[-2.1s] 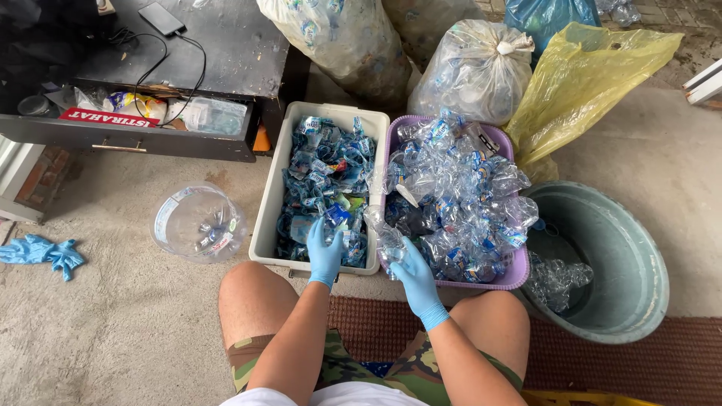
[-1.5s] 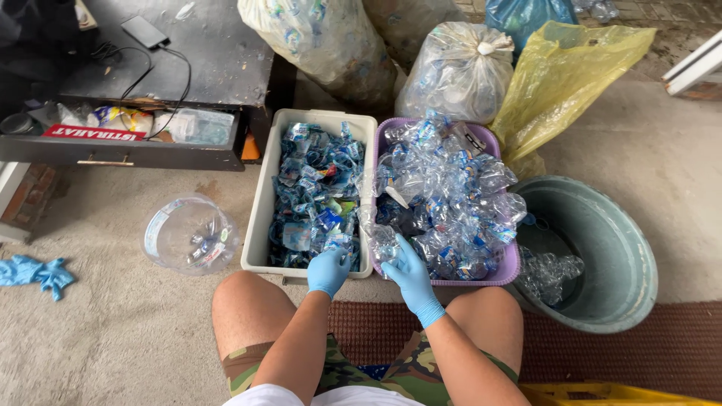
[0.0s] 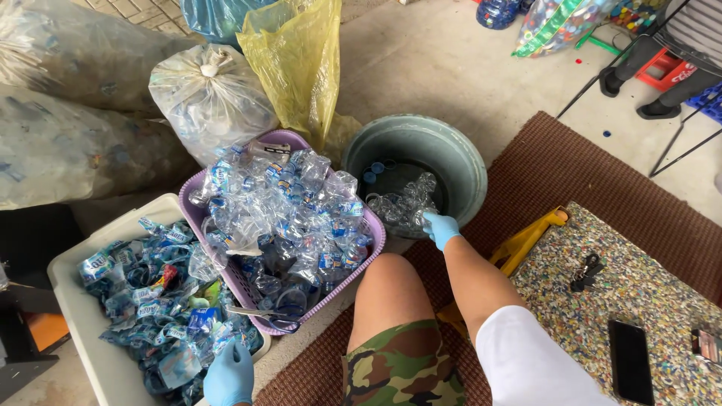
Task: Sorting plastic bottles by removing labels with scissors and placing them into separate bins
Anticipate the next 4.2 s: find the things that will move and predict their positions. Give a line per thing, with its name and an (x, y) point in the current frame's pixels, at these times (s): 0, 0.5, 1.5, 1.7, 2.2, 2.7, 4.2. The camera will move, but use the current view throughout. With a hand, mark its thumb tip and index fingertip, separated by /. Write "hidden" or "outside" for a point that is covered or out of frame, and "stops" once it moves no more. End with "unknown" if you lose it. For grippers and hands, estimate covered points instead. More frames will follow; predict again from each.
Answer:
dark-handled scissors: (266, 316) (266, 316) (257, 314) (260, 302) (279, 280) (281, 279) (261, 320)
crushed clear plastic bottle: (415, 214) (390, 208) hidden hidden hidden hidden hidden
crumpled clear plastic bottle: hidden hidden hidden hidden hidden (275, 294) (245, 347)
left hand: (235, 347)/(243, 365) (234, 346)/(242, 363) (237, 353)/(235, 349) (236, 350)/(236, 345) (270, 294)/(265, 273) (271, 291)/(267, 285) (205, 345)/(220, 322)
right hand: (423, 212)/(427, 218) (392, 202)/(396, 195) (276, 326)/(271, 305) (272, 318)/(265, 299) (276, 299)/(282, 280) (277, 297)/(283, 278) (259, 353)/(263, 317)

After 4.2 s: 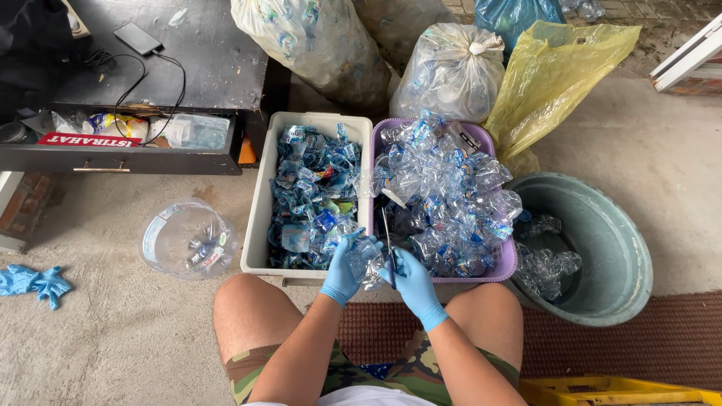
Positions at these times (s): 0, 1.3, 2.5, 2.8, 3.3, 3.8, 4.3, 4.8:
dark-handled scissors: (389, 250) (370, 276) (373, 278) (377, 270) (384, 251) (376, 250) hidden hidden
crumpled clear plastic bottle: (365, 259) (354, 258) (354, 251) (360, 255) (346, 253) (345, 255) (365, 246) (384, 236)
blue bottle label: (364, 248) (346, 239) (349, 236) (356, 241) (339, 239) (339, 238) (362, 234) (366, 240)
left hand: (346, 235)/(361, 229) (341, 237)/(351, 224) (359, 240)/(354, 222) (369, 251)/(363, 231) (340, 240)/(333, 237) (340, 245)/(333, 237) (361, 232)/(365, 221) (366, 240)/(368, 241)
right hand: (376, 271)/(390, 250) (373, 287)/(366, 286) (367, 283)/(366, 281) (372, 278)/(371, 276) (387, 266)/(390, 253) (383, 263)/(386, 254) (356, 277)/(376, 236) (388, 258)/(401, 231)

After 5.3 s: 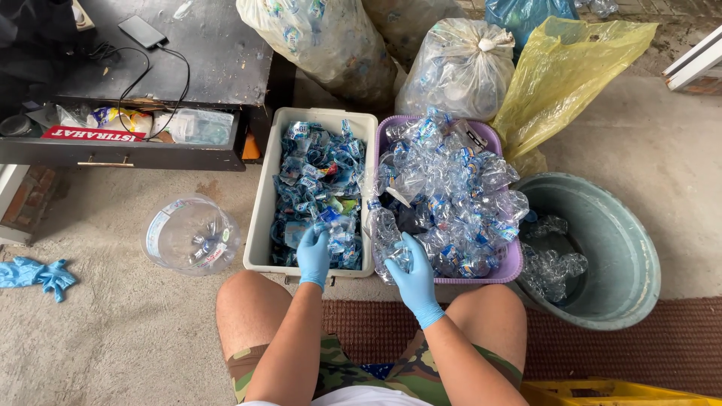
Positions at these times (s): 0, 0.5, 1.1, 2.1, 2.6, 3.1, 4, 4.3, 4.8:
dark-handled scissors: hidden hidden (386, 255) (386, 255) (386, 255) (385, 256) (433, 238) (446, 245) (440, 247)
crumpled clear plastic bottle: (387, 240) (383, 238) (491, 229) (571, 269) (552, 255) hidden hidden hidden hidden
left hand: (326, 231)/(324, 223) (346, 252)/(342, 249) (341, 253)/(341, 263) (339, 251)/(341, 256) (344, 254)/(344, 257) (345, 255)/(343, 251) (398, 254)/(400, 252) (423, 262)/(419, 259) (417, 255)/(413, 254)
right hand: (386, 259)/(403, 233) (383, 259)/(397, 231) (483, 240)/(505, 223) (589, 281)/(581, 280) (551, 248)/(555, 244) (398, 263)/(398, 247) (433, 251)/(433, 240) (449, 245)/(448, 237) (439, 242)/(441, 238)

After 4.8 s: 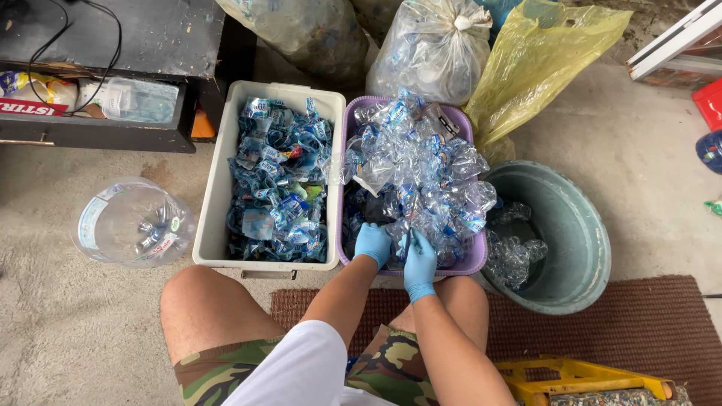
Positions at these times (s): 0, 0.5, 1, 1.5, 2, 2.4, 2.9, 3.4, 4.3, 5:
dark-handled scissors: (408, 238) (406, 235) (360, 246) (347, 254) (348, 256) (350, 257) (351, 259) (351, 259) (350, 250) (337, 280)
slim clear plastic bottle: (395, 236) (380, 227) (309, 220) (297, 229) (323, 254) (317, 252) (305, 248) (310, 254) (305, 250) (300, 255)
blue and white bottle label: hidden (381, 227) (311, 217) (288, 226) (318, 248) (311, 248) (302, 243) (305, 244) (298, 239) (292, 238)
left hand: (385, 244)/(380, 243) (372, 223)/(370, 213) (283, 219)/(286, 210) (260, 217)/(273, 209) (299, 221)/(319, 218) (294, 215)/(308, 219) (279, 213)/(287, 217) (286, 217)/(286, 222) (280, 212)/(291, 221) (275, 217)/(277, 224)
right hand: (407, 234)/(409, 229) (401, 239)/(407, 232) (361, 262)/(363, 246) (353, 263)/(355, 253) (313, 290)/(331, 238) (310, 289)/(331, 255) (302, 291)/(330, 272) (312, 290)/(332, 287) (360, 266)/(363, 249) (338, 290)/(331, 278)

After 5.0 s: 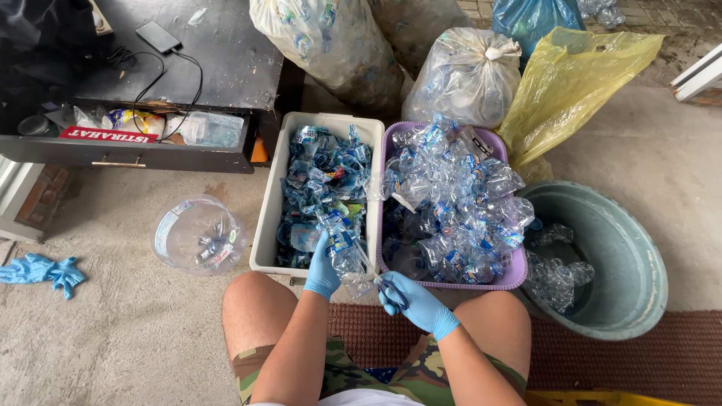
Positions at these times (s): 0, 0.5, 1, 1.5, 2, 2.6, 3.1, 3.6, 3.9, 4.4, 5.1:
dark-handled scissors: (380, 282) (379, 283) (377, 279) (376, 276) (384, 275) (383, 281) (380, 278) (394, 265) (394, 255) (382, 256) hidden
slim clear plastic bottle: (347, 258) (346, 258) (350, 261) (350, 256) (358, 260) (350, 258) (351, 258) (352, 257) (348, 255) (356, 253) (380, 241)
blue and white bottle label: (341, 242) (340, 243) (342, 243) (344, 238) (354, 244) (345, 239) (346, 240) (347, 244) (342, 244) (354, 243) (363, 239)
left hand: (329, 221)/(327, 232) (327, 231)/(334, 226) (331, 233)/(336, 229) (342, 223)/(335, 222) (346, 236)/(357, 225) (324, 223)/(328, 229) (337, 225)/(338, 221) (336, 230)/(344, 226) (333, 230)/(336, 227) (338, 231)/(340, 230) (364, 247)/(363, 237)
right hand: (382, 291)/(375, 281) (382, 285)/(374, 292) (380, 287)/(376, 287) (380, 292)/(379, 281) (383, 285)/(381, 279) (385, 291)/(382, 286) (380, 291)/(378, 282) (391, 273)/(390, 261) (395, 269)/(399, 255) (368, 276)/(381, 251) (375, 275)/(393, 244)

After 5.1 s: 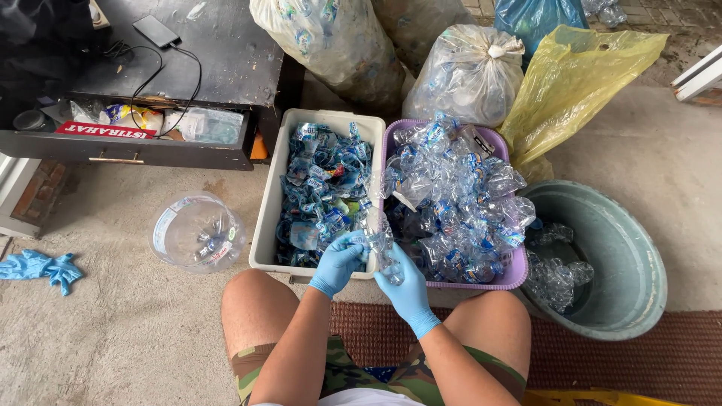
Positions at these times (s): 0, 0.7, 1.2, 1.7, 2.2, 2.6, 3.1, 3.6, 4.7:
slim clear plastic bottle: (380, 240) (382, 238) (468, 232) (590, 253) (586, 277) (585, 265) (585, 265) hidden hidden
blue and white bottle label: (363, 237) (315, 234) (315, 234) (315, 234) hidden hidden hidden hidden hidden
left hand: (364, 246)/(364, 235) (359, 255)/(351, 261) (353, 257)/(345, 262) (345, 252)/(344, 267) (351, 250)/(347, 269) (348, 252)/(348, 272) (352, 256)/(348, 267) (353, 257)/(350, 257) (379, 177)/(367, 166)
right hand: (376, 274)/(394, 243) (386, 264)/(399, 251) (462, 247)/(473, 242) (588, 263)/(578, 273) (592, 284)/(579, 292) (610, 287)/(602, 285) (552, 254)/(554, 247) (399, 268)/(404, 251) (398, 268)/(395, 250)

